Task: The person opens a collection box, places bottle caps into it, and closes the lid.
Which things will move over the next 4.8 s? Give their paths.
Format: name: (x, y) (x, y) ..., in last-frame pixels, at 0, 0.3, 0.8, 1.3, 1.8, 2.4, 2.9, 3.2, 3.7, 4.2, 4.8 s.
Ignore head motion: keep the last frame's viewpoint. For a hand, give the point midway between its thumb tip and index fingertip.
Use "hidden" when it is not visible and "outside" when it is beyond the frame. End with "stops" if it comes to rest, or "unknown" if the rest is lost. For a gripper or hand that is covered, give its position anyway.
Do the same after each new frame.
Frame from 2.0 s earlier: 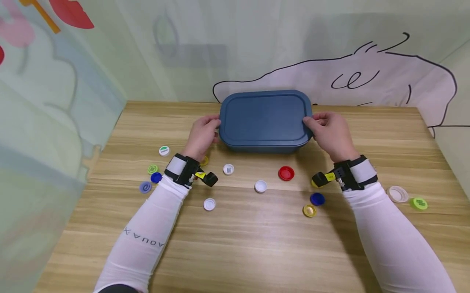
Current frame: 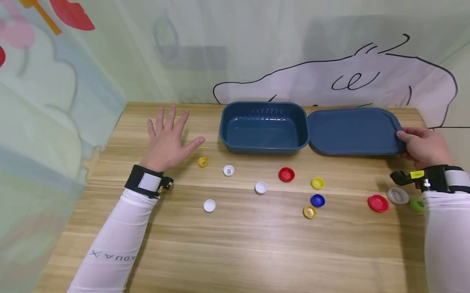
white bottle cap with green logo: hidden hidden hidden hidden (164, 149) (166, 150) (180, 135) (215, 124) (257, 131) (259, 139) (259, 139)
left hand: (200, 125) (200, 126) (200, 127) (194, 124) (178, 132) (176, 149) (191, 136) (225, 126) (265, 131) (266, 129) (218, 129)
right hand: (404, 129) (401, 137) (399, 139) (390, 122) (330, 139) unknown

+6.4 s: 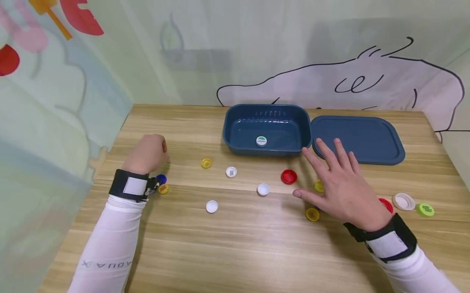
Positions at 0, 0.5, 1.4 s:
small lime green bottle cap: hidden (214, 117) (248, 135)
left hand: (172, 154) (224, 121) unknown

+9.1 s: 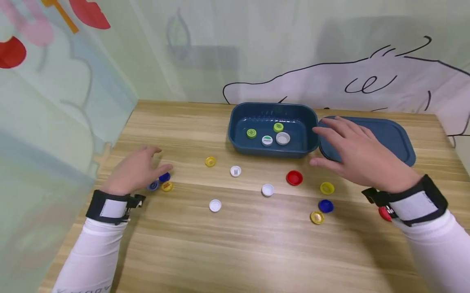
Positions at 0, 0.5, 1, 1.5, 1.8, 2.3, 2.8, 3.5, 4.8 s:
light blue bottle cap with logo: (153, 186) (153, 185) (152, 187) (162, 152) (208, 124) (253, 132) (254, 142) stops
dark blue bottle cap: (164, 177) (164, 177) (164, 177) (164, 177) (164, 177) (164, 177) (164, 177) (164, 177) (178, 146)
left hand: (172, 159) (164, 185) (162, 187) (172, 155) (215, 128) (259, 133) (256, 124) (192, 140) (187, 148)
right hand: (319, 148) (339, 175) unknown

